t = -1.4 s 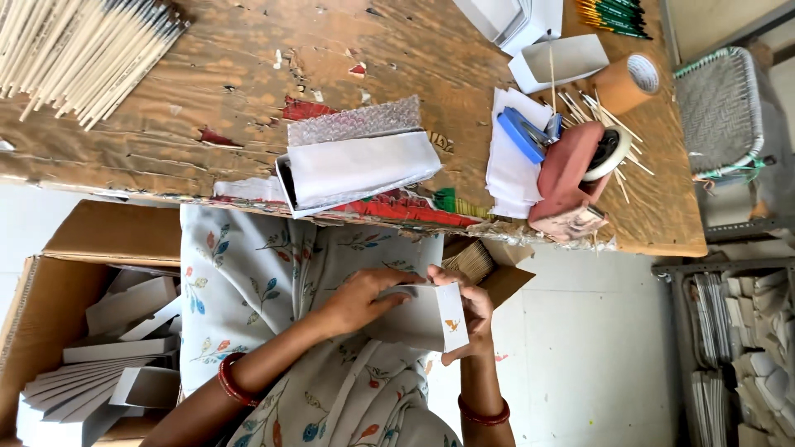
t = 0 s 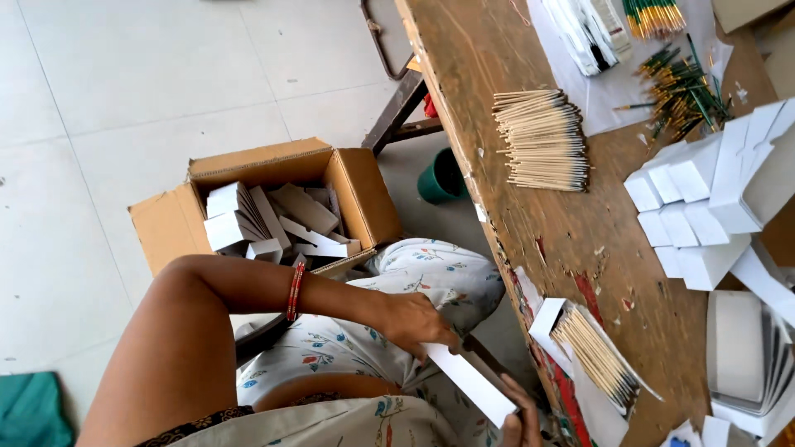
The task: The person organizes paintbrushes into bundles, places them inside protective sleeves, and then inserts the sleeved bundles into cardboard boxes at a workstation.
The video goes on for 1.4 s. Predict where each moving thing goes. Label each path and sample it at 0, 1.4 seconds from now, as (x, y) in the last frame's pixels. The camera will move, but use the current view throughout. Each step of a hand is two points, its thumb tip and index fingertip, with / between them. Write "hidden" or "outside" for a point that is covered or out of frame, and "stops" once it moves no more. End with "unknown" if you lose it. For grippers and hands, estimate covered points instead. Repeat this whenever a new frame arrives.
empty white cardboard box half: (470, 382) (455, 340)
left hand: (428, 359)/(453, 348) (435, 355)/(450, 324)
right hand: (509, 401)/(504, 387) (491, 349)/(469, 338)

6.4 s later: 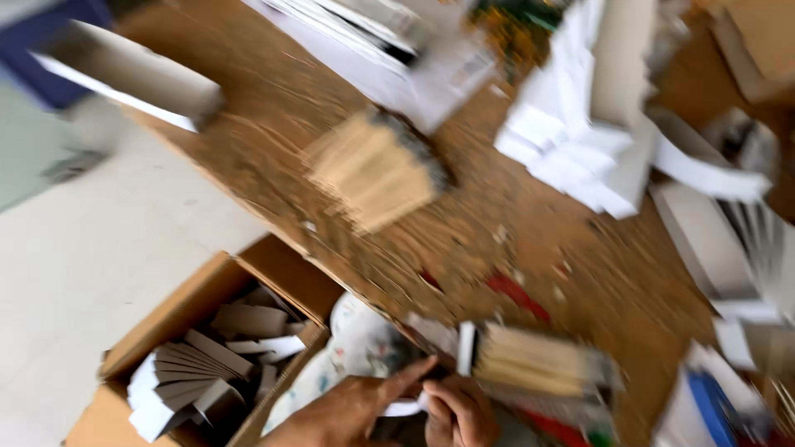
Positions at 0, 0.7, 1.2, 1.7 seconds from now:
white paper sheet: (404, 406) outside (528, 363) (555, 365)
bubble wrap sheet: (571, 360) (571, 360) (571, 360) (531, 342)
left hand: (378, 414)/(423, 355) (480, 432)/(472, 417) (499, 327)/(491, 310) (526, 383)/(535, 347)

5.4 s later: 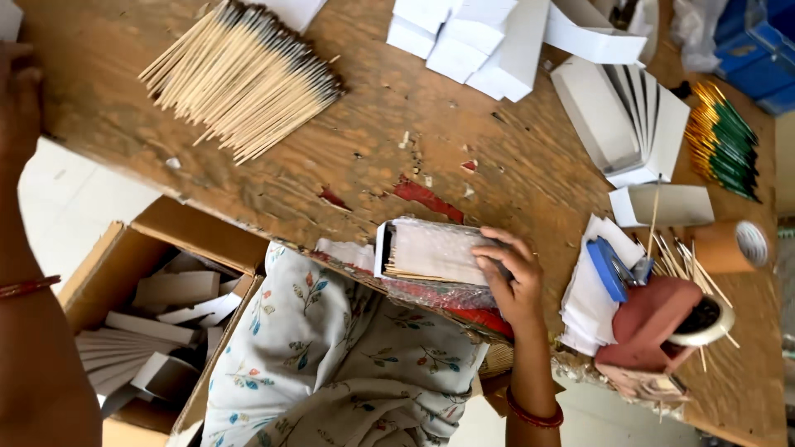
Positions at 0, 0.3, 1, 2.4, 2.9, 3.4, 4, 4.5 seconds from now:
empty white cardboard box half: (7, 20) hidden hidden outside outside outside hidden hidden
white paper sheet: (435, 252) (432, 250) (463, 260) hidden hidden hidden hidden hidden
bubble wrap sheet: (441, 242) (439, 243) (463, 260) hidden hidden (483, 268) hidden hidden
white box tray filled with paintbrushes: (437, 258) (435, 257) (451, 264) (425, 237) (452, 212) (463, 259) (432, 269) (439, 271)
white cardboard box lid: outside outside outside outside (484, 45) (471, 229) (458, 256) (476, 269)
left hand: (29, 71)/(29, 57) (202, 165)/(158, 96) (423, 267)/(447, 252) (455, 263)/(475, 233) (447, 226)/(456, 210) (458, 286)/(476, 261) (439, 282)/(451, 252) (366, 267)/(368, 238)
right hand: (482, 257)/(480, 247) (478, 255)/(476, 245) (473, 265)/(486, 255) outside unknown

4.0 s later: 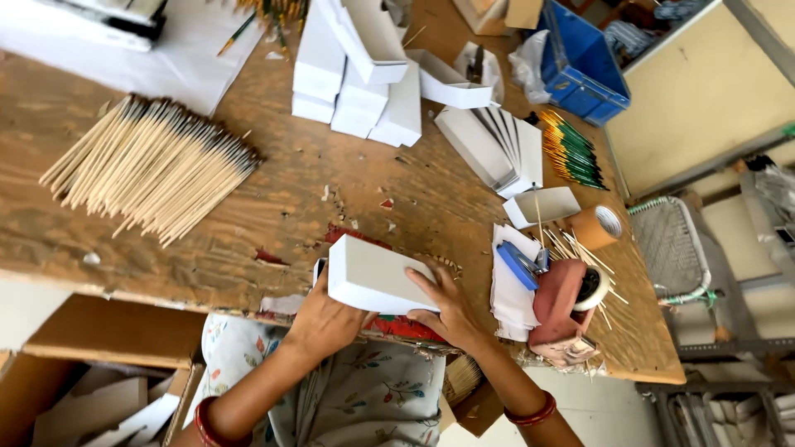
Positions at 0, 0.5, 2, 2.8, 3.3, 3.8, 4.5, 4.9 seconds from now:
white box tray filled with paintbrushes: (366, 298) (374, 299) (383, 285) (368, 308) (486, 286) (501, 304) (491, 347) (492, 338)
white cardboard box lid: (383, 276) (401, 283) (412, 271) (404, 304) (562, 291) (584, 305) (546, 339) (550, 333)
left hand: (374, 308)/(380, 278) (303, 310)/(301, 282) (371, 305)/(379, 230) (381, 345)/(402, 307) (490, 310)/(496, 273) (512, 328)/(511, 298) (504, 418)/(497, 394) (514, 403)/(523, 371)
right hand: (407, 318)/(408, 272) (354, 325)/(336, 265) (319, 308)/(313, 272) (417, 357)/(424, 286) (565, 332)/(592, 325) (568, 348)/(571, 350) (524, 408)/(513, 411) (506, 380)/(493, 385)

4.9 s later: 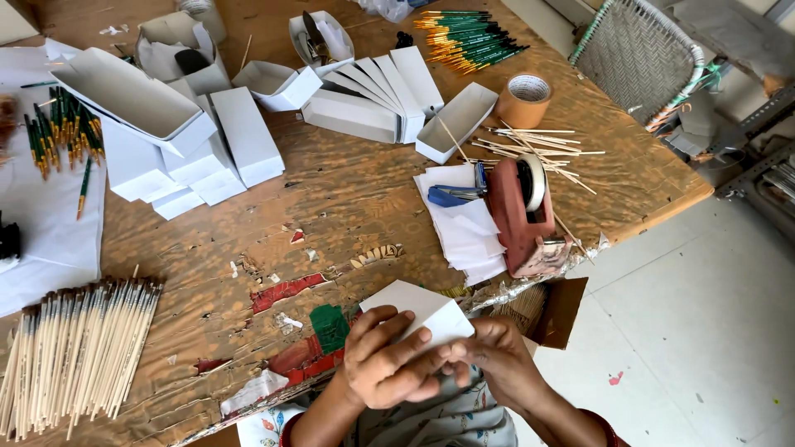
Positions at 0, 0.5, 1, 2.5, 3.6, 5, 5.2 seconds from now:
white box tray filled with paintbrushes: (416, 323) (348, 331) (424, 301) (424, 303) (429, 293) (431, 304) (421, 323)
white cardboard box lid: (416, 317) (347, 324) (424, 297) (423, 299) (428, 288) (431, 300) (422, 316)
left hand: (444, 388)/(440, 351) (341, 361)/(301, 318) (394, 330)/(388, 318) (401, 342)/(399, 326) (403, 330)/(387, 285) (457, 332)/(436, 311) (460, 380)/(429, 355)
right hand: (461, 348)/(454, 357) (400, 315)/(386, 269) (548, 255)/(569, 239) (563, 249)/(563, 249) (435, 307)/(433, 313) (543, 295)/(545, 297) (495, 349)/(488, 350)

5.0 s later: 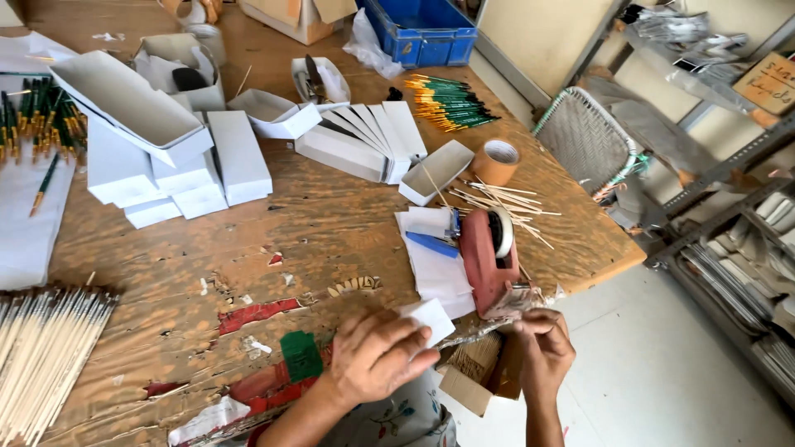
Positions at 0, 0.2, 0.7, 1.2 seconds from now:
white box tray filled with paintbrushes: (416, 327) (404, 346) (411, 327) (367, 344)
white cardboard box lid: (416, 323) (405, 340) (412, 322) (367, 339)
left hand: (439, 355)/(421, 333) (442, 402)/(414, 375) (423, 371)/(416, 341) (353, 363)/(336, 324)
right hand: (514, 326)/(516, 328) (472, 375)/(465, 376) (428, 346)/(435, 358) (393, 351)/(369, 308)

